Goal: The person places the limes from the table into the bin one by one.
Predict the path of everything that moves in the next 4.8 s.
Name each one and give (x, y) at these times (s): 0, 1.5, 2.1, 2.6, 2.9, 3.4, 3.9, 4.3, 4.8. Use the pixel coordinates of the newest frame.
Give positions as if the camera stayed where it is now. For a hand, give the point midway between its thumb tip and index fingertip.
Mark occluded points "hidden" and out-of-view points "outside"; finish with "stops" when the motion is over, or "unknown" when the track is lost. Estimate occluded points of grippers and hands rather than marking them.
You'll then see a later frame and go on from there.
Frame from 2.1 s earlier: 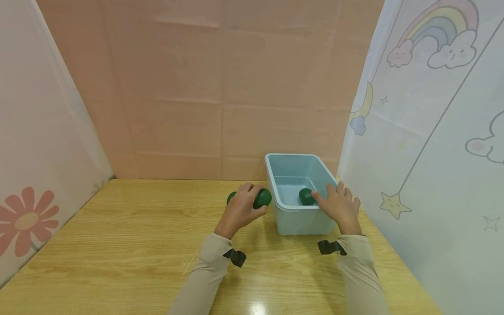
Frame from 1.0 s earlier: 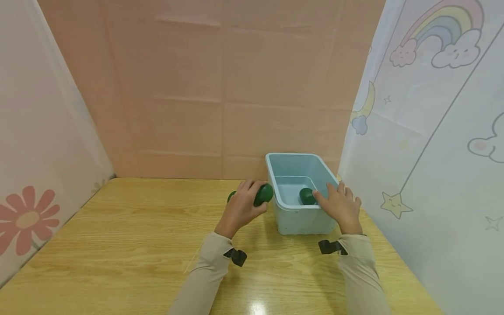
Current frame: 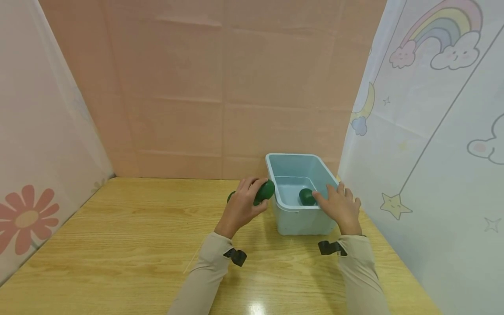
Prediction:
dark green lime: (265, 191) (272, 191) (273, 189) (276, 187) (279, 187) (281, 186) (282, 186) stops
left hand: (270, 192) (276, 193) (276, 192) (277, 191) (279, 192) (281, 192) (283, 191) (285, 193) (284, 196)

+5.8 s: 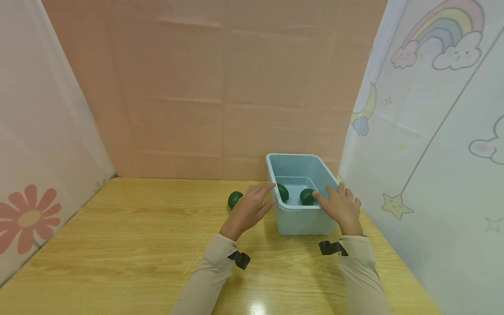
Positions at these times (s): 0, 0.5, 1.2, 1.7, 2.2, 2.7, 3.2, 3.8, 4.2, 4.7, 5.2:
left hand: (279, 195) (277, 194) (277, 194) (275, 196) (274, 196) (272, 196) (269, 196) (267, 197) (264, 198) (261, 199) (257, 197)

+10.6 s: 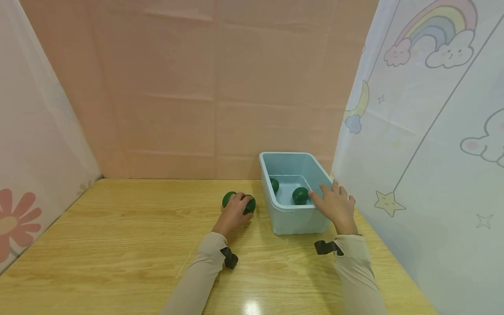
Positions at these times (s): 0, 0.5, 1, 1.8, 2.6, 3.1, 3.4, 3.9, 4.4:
left hand: (256, 208) (257, 209) (259, 210) (261, 212) (247, 204) stops

